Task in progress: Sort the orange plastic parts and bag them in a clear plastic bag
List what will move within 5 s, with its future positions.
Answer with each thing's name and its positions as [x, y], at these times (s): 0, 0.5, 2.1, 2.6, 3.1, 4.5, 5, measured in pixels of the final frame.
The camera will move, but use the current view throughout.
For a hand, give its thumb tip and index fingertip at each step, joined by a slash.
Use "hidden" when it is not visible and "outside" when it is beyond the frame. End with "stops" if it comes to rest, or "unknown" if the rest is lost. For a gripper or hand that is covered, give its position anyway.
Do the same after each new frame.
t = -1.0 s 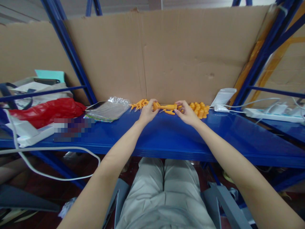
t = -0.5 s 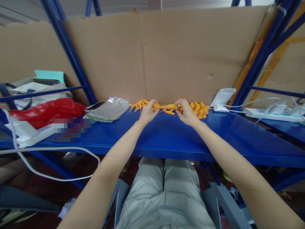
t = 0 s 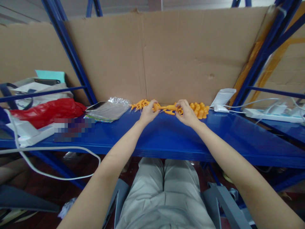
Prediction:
orange T-handle corkscrew: [158, 107] [158, 108] [160, 115] [160, 115] [160, 115] [164, 115] [163, 102]
orange bell-shaped plastic sleeve: [173, 107] [174, 108] hidden [204, 116] stops
left hand: [158, 110]/[158, 104] [160, 111]/[159, 105] [158, 118]/[157, 114] [159, 118]/[158, 113] [159, 118]/[158, 113] [161, 116]/[164, 110] [156, 118]/[153, 111]

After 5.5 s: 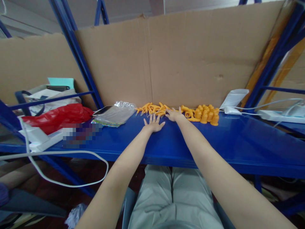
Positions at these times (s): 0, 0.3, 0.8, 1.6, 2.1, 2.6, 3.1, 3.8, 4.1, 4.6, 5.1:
orange T-handle corkscrew: hidden hidden [174, 109] [170, 105] [162, 108] [159, 108] [160, 106] [160, 108] [161, 109] [164, 116] [163, 115]
orange bell-shaped plastic sleeve: hidden hidden hidden [181, 101] [173, 107] [172, 105] [172, 105] [172, 110] [175, 108] [175, 110] [176, 113]
left hand: [165, 122]/[159, 115] [165, 121]/[159, 115] [166, 121]/[161, 111] [165, 116]/[165, 102] [161, 115]/[162, 108] [158, 111]/[159, 106] [160, 109]/[160, 105] [158, 110]/[161, 105] [160, 111]/[161, 107] [167, 118]/[166, 115] [162, 118]/[163, 113]
right hand: [165, 114]/[165, 110] [173, 116]/[172, 115] [174, 110]/[173, 108] [171, 103]/[169, 101] [162, 109]/[158, 107] [158, 111]/[156, 102] [174, 104]/[174, 102] [173, 110]/[176, 110] [178, 112]/[174, 108] [183, 109]/[175, 108] [175, 114]/[176, 112]

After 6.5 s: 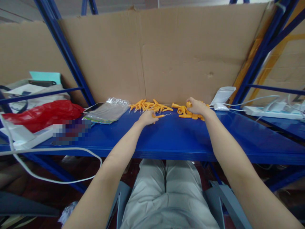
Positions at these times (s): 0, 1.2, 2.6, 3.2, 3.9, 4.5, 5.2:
orange T-handle corkscrew: [158, 116] [159, 117] [160, 114] [159, 114] [158, 114] [161, 114] [167, 114]
orange bell-shaped plastic sleeve: [189, 104] [196, 118] [201, 118] stops
left hand: [156, 119]/[155, 118] [157, 119]/[157, 117] [158, 117]/[159, 112] [157, 115]/[161, 111] [155, 113]/[158, 102] [155, 112]/[157, 102] [153, 112]/[156, 111]
right hand: [189, 109]/[186, 102] [197, 115]/[193, 109] [200, 111]/[196, 107] [166, 116]/[161, 111] [157, 123]/[153, 115] [158, 122]/[158, 116] [162, 123]/[161, 118]

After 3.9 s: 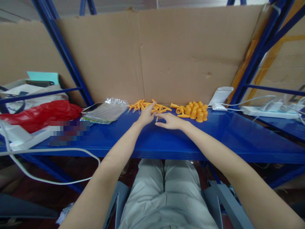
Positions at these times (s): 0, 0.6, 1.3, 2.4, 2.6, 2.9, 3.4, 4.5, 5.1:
orange T-handle corkscrew: [157, 114] [160, 114] [166, 114] [161, 107] [163, 108] hidden hidden hidden hidden
left hand: [154, 113]/[157, 103] [153, 112]/[156, 102] [152, 112]/[155, 111] [150, 110]/[152, 109] [150, 111]/[153, 110] [151, 111]/[153, 110] [151, 112]/[153, 110] [151, 109]/[151, 103] [154, 114]/[155, 112]
right hand: [155, 123]/[152, 115] [157, 122]/[156, 116] [161, 123]/[160, 118] [164, 110]/[164, 106] [168, 111]/[168, 108] [172, 113]/[168, 109] [175, 110]/[175, 108] [164, 100]/[162, 101] [156, 102]/[155, 102]

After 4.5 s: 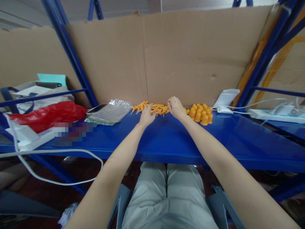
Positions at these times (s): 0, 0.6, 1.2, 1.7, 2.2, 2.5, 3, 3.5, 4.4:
left hand: [155, 111]/[154, 105] [158, 116]/[159, 114] [151, 112]/[153, 109] [152, 113]/[154, 109] [152, 114]/[154, 110] [152, 114]/[154, 110] [153, 115]/[155, 111] stops
right hand: [168, 102]/[166, 103] [160, 104]/[158, 104] [161, 114]/[161, 112] [163, 114]/[162, 109] [162, 113]/[161, 112] [161, 113]/[160, 112] [164, 114]/[161, 111] [162, 114]/[162, 113] [166, 111]/[163, 109]

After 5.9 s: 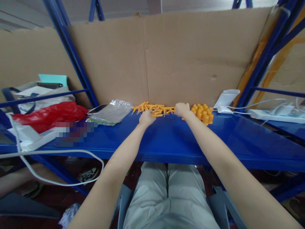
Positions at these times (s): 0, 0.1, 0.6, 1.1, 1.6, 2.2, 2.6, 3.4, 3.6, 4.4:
orange T-handle corkscrew: [156, 115] [156, 116] [158, 117] [160, 117] [163, 118] [162, 118] [162, 117] [167, 104] [165, 101] [168, 109]
orange bell-shaped plastic sleeve: [177, 110] [180, 107] [198, 121] stops
left hand: [154, 118]/[154, 115] [154, 118]/[154, 115] [156, 119]/[155, 116] [159, 118]/[159, 115] [161, 119]/[163, 116] [160, 118]/[164, 114] [159, 118]/[165, 110] [156, 115]/[156, 108] stops
right hand: [175, 112]/[175, 109] [178, 113]/[178, 111] [198, 119]/[194, 116] [198, 120]/[196, 115] [180, 114]/[177, 106] [171, 127]/[166, 125] [168, 131]/[163, 126] [167, 118]/[163, 111] [165, 115]/[162, 108] [173, 113]/[177, 110]

